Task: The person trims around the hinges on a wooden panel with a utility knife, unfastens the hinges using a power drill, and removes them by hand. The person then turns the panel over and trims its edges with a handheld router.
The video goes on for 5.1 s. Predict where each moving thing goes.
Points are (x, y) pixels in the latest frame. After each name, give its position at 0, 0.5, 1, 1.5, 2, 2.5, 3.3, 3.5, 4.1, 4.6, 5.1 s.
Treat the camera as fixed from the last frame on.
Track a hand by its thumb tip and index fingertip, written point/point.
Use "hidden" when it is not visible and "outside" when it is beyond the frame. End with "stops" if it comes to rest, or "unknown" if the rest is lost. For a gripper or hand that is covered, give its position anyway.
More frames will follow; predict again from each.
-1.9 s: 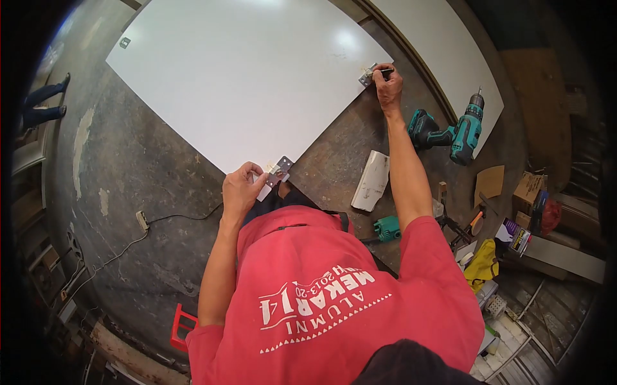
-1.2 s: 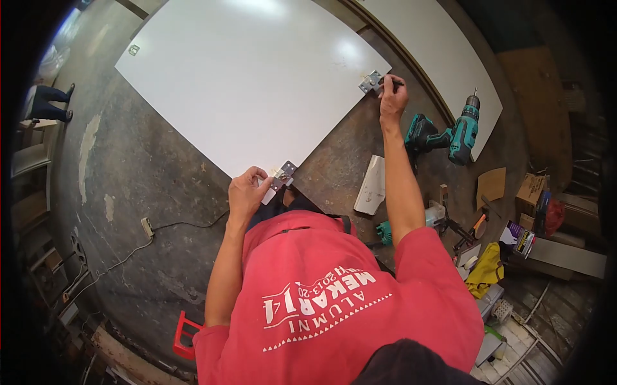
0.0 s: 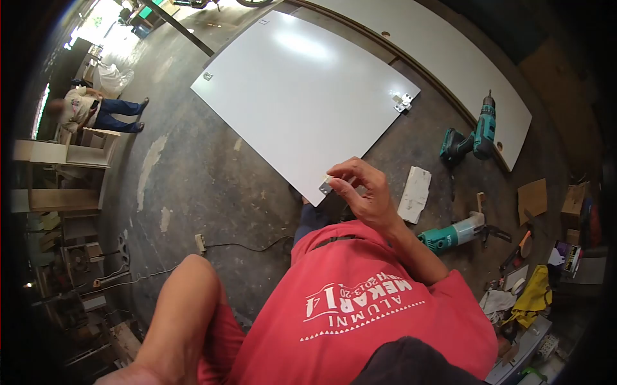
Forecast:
metal cabinet hinge: (402, 102) (402, 102) (402, 102) (404, 105) (383, 141) (366, 161) (336, 196) (292, 213) (286, 243) (392, 276) hidden
metal cabinet hinge: hidden hidden (331, 183) (331, 183) (331, 183) (332, 183) (321, 182) (281, 200) (282, 222) (379, 272) (367, 289)

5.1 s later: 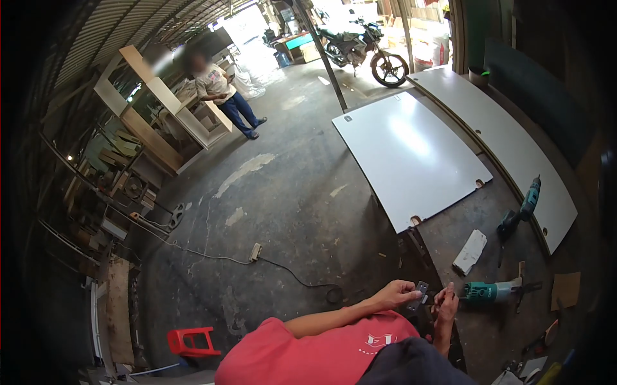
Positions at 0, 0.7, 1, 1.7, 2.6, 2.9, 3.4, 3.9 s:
metal cabinet hinge: hidden hidden hidden hidden (498, 349) (523, 358) (539, 349) (542, 353)
metal cabinet hinge: (418, 295) (371, 278) (364, 283) (377, 301) (503, 349) (527, 359) (541, 348) (542, 352)
left hand: (419, 294)/(415, 300) (374, 276)/(371, 284) (368, 281)/(363, 288) (376, 304)/(375, 306) (458, 348)/(459, 346) (461, 346)/(461, 343) (472, 340)/(473, 337) (461, 330)/(463, 326)
right hand: (453, 283)/(440, 298) (391, 270)/(386, 284) (376, 277)/(374, 286) (388, 295)/(381, 304) (507, 346)/(498, 350) (527, 360)/(519, 363) (542, 349)/(538, 352) (542, 348)/(547, 351)

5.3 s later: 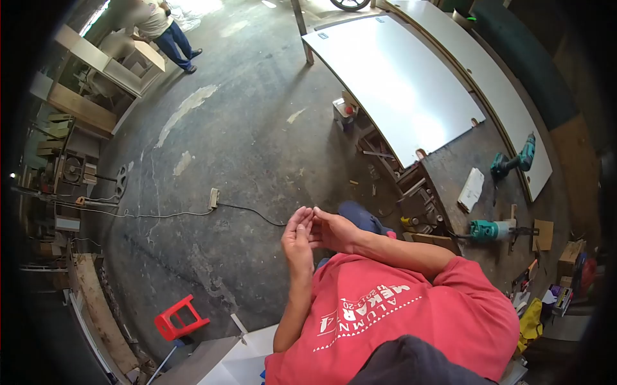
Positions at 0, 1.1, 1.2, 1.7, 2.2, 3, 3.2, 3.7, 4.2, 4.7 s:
left hand: (302, 224)/(303, 207) (324, 55)/(324, 45) (330, 56)/(330, 45) (311, 39)/(316, 32) (315, 33)/(317, 30) (338, 30)/(342, 21) (364, 30)/(365, 19) (380, 26)/(379, 17) outside (365, 47)/(376, 37)
right hand: (314, 210)/(299, 223) (360, 49)/(352, 56) (358, 51)/(351, 60) (327, 36)/(333, 38) (319, 33)/(325, 33) (392, 65)/(399, 67) (395, 67)/(401, 68) (396, 70)/(402, 68) (396, 70)/(402, 69) (346, 87)/(351, 82)

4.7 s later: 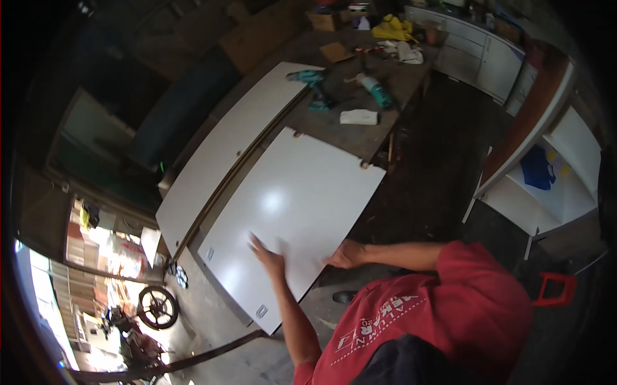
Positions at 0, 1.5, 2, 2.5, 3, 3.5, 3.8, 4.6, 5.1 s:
left hand: (277, 253)/(256, 245) (314, 244)/(302, 250) (430, 195)/(432, 197) (454, 183)/(454, 191) (453, 215)/(451, 222) (451, 282)/(446, 286) (459, 264)/(456, 265) (317, 318)/(303, 325) (232, 260)/(215, 270)
right hand: (333, 258)/(323, 257) (406, 65)/(400, 66) (386, 66)/(386, 69) (384, 61)/(383, 61) (379, 77)/(376, 79) (434, 204)/(428, 204) (386, 228)/(383, 229) (260, 230)/(251, 217) (299, 223)/(288, 211)

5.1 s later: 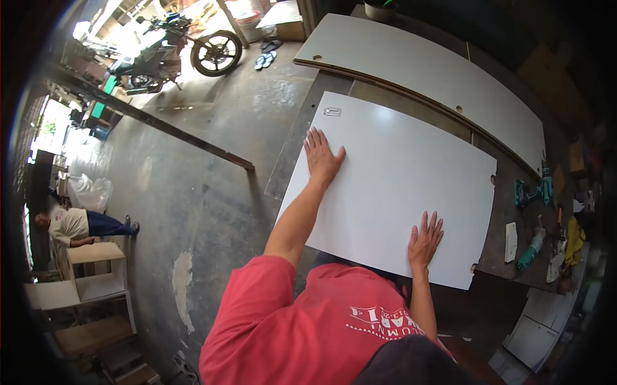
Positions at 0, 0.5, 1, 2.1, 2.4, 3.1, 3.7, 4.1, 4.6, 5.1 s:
white and grey wooden door panel: (395, 188) (395, 188) (395, 188) (390, 187) (388, 183) (395, 188) (393, 188) (399, 188) (400, 193) (427, 119)
left hand: (343, 150)/(319, 131) (373, 135)/(367, 113) (382, 254)/(395, 234) (324, 256)/(310, 241) (301, 246)/(289, 239) (285, 230)/(290, 229) (295, 231)/(299, 233) (310, 240)/(315, 240) (326, 245)/(328, 242) (343, 204)/(355, 188)
right hand: (416, 226)/(427, 211) (417, 227)/(428, 212) (417, 236)/(428, 224) (389, 276)/(397, 251) (386, 275)/(396, 248) (388, 270)/(396, 244) (395, 270)/(400, 246) (429, 282)/(434, 264) (444, 285)/(447, 269) (531, 215)/(545, 214)

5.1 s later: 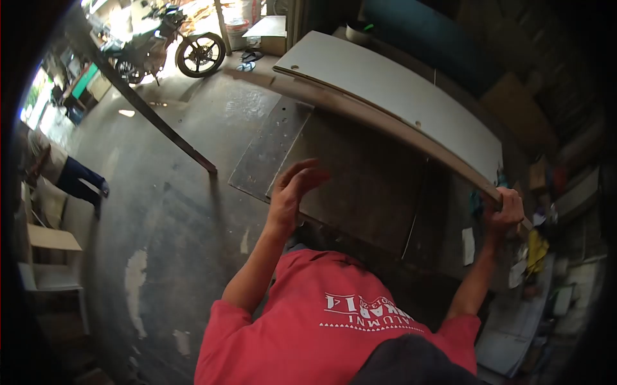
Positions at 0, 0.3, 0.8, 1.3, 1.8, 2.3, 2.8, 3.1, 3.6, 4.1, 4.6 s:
white and grey wooden door panel: (386, 122) (395, 95) (402, 94) (376, 95) (334, 166) (321, 176) (325, 185) (343, 180) (351, 187) (343, 186) (348, 190)
left hand: (304, 171)/(316, 162) (316, 155)/(324, 155) (334, 119)/(342, 130) (286, 167)/(300, 176) (263, 221)/(271, 227) (253, 221)/(258, 226) (259, 221)/(263, 227) (282, 226)/(283, 232) (302, 230)/(293, 234) (301, 233)/(296, 231) (292, 248)/(291, 245)
right hand: (483, 191)/(498, 190) (492, 135)/(514, 141) (490, 123)/(516, 135) (549, 142)/(551, 156) (425, 109)/(436, 121) (393, 119)/(403, 134) (390, 144)/(394, 140) (374, 234)/(380, 222) (411, 228)/(422, 217) (389, 270)/(401, 260) (417, 269)/(424, 263)

